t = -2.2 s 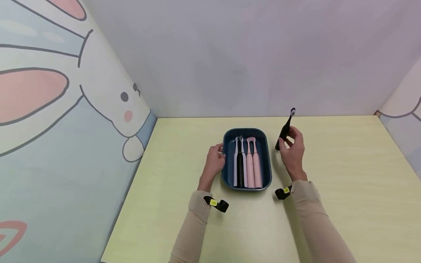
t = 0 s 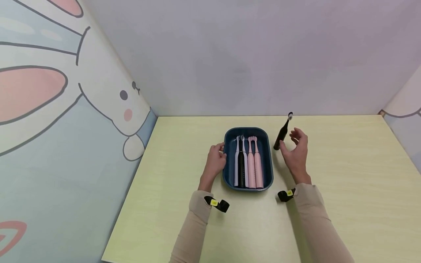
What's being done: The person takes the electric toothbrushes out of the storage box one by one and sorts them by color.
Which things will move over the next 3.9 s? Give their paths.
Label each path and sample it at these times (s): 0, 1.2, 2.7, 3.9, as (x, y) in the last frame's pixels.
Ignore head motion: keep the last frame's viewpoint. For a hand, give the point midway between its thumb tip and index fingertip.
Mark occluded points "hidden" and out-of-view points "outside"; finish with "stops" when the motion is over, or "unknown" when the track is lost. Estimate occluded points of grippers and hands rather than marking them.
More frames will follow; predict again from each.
right hand: (292, 135) (267, 145) (247, 157) (241, 163)

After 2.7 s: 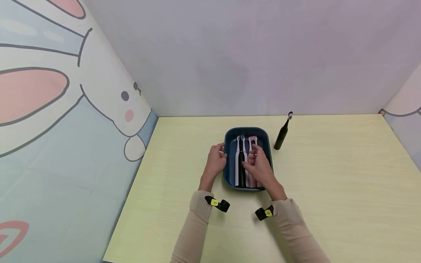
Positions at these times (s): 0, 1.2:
right hand: (249, 154) (242, 161)

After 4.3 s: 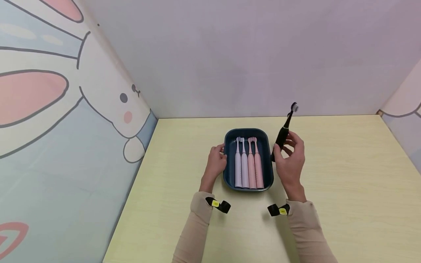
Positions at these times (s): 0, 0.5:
black electric toothbrush: (282, 137) (292, 136)
right hand: (285, 139) (296, 139)

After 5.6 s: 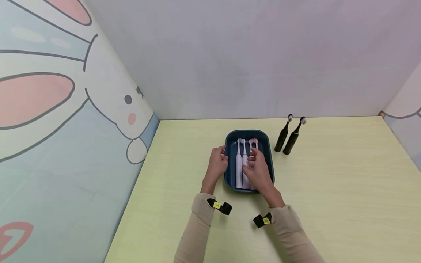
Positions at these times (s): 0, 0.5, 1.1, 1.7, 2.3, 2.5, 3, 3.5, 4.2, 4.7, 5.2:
right hand: (248, 158) (242, 160) (239, 160) (236, 162) (234, 163) (233, 164) (234, 164) (233, 166) (234, 164) (235, 158) (238, 155)

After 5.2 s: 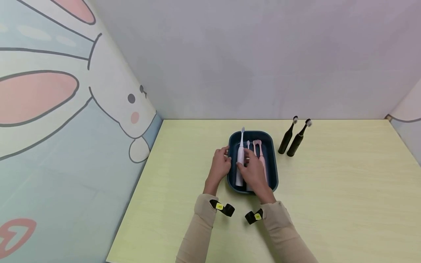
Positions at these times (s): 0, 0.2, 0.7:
lavender electric toothbrush: (240, 159) (242, 157) (248, 152)
right hand: (241, 156) (243, 154) (249, 150)

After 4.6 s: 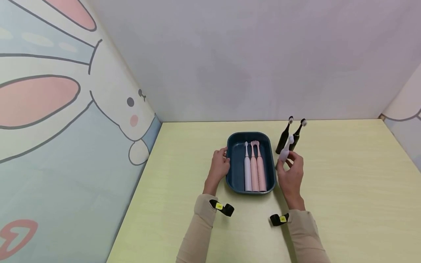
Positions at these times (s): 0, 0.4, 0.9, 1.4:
right hand: (288, 157) (288, 158) (291, 160) (266, 165)

